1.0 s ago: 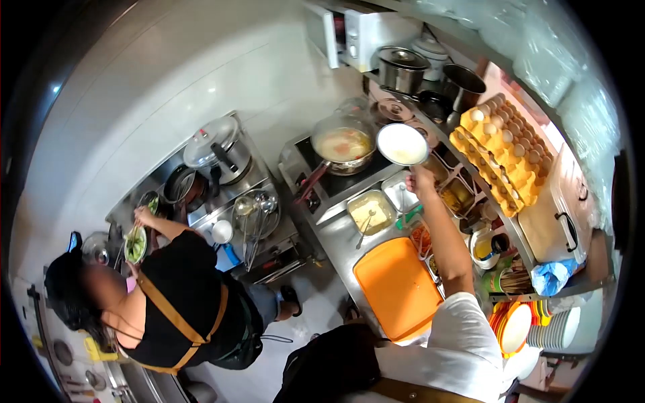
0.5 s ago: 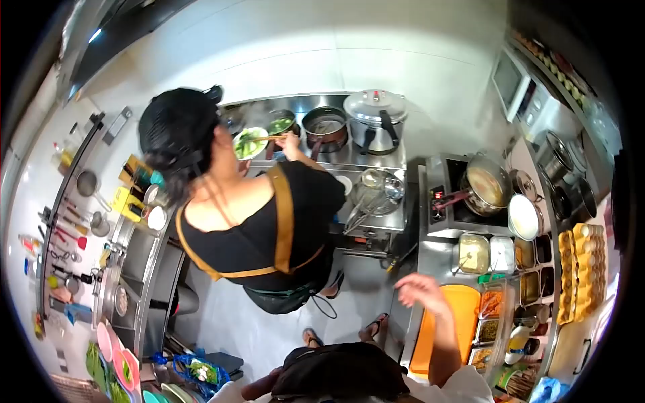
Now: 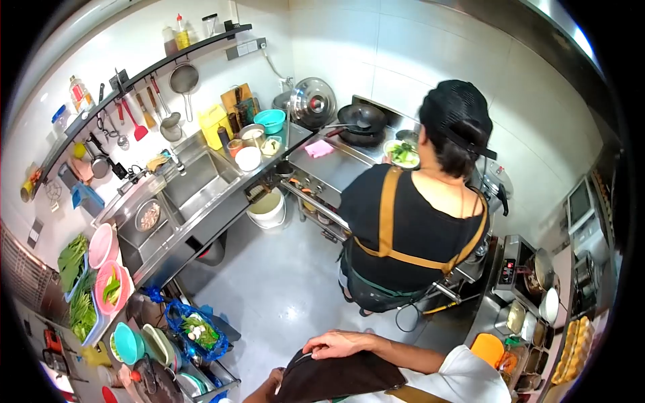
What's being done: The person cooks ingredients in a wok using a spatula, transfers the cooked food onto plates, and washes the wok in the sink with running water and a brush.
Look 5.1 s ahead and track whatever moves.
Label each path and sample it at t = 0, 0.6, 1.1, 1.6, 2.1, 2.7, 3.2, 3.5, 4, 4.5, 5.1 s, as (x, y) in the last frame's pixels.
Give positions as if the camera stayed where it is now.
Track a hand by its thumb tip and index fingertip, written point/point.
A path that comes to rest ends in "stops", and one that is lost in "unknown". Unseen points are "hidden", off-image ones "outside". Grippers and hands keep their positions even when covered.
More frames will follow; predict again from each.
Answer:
left hand: (289, 368)/(289, 370) (249, 316)/(250, 318) (243, 260)/(244, 261) (254, 211)/(255, 215) (266, 204)/(266, 208) (274, 208)/(275, 211) (267, 204)/(269, 208) (261, 206)/(262, 209) (257, 208)/(258, 211) stops
right hand: (314, 355)/(307, 351) (243, 281)/(239, 280) (257, 215)/(257, 217) (258, 174)/(259, 174) (266, 175)/(270, 177) (271, 174)/(274, 175) (269, 175)/(272, 176) (266, 175)/(269, 176) (263, 174)/(266, 175) (262, 177)/(264, 177) (258, 173)/(260, 175)

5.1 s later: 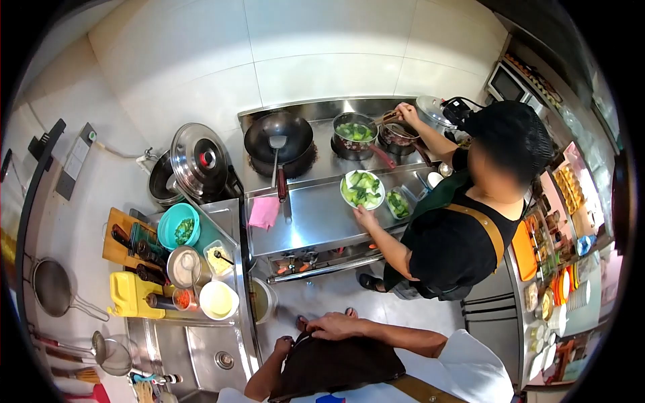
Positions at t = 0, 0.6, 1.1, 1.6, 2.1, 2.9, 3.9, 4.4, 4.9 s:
long metal wok spatula: (276, 159) (276, 159) (276, 159) (276, 159) (276, 152) (292, 152) (190, 292) (195, 244) (285, 155)
left hand: (293, 339)/(294, 338) (280, 341)/(283, 339) (287, 319)/(289, 318) (287, 263)/(289, 267) (286, 283)/(282, 283) (290, 321)/(289, 321) (277, 326)/(289, 326) (264, 320)/(272, 319) (275, 317)/(275, 317)
right hand: (315, 335)/(311, 331) (291, 339)/(287, 333) (290, 327)/(288, 323) (307, 232)/(308, 237) (269, 174)/(278, 159) (309, 157)/(309, 155) (225, 269)/(209, 262) (231, 252)/(229, 250) (295, 184)/(293, 168)

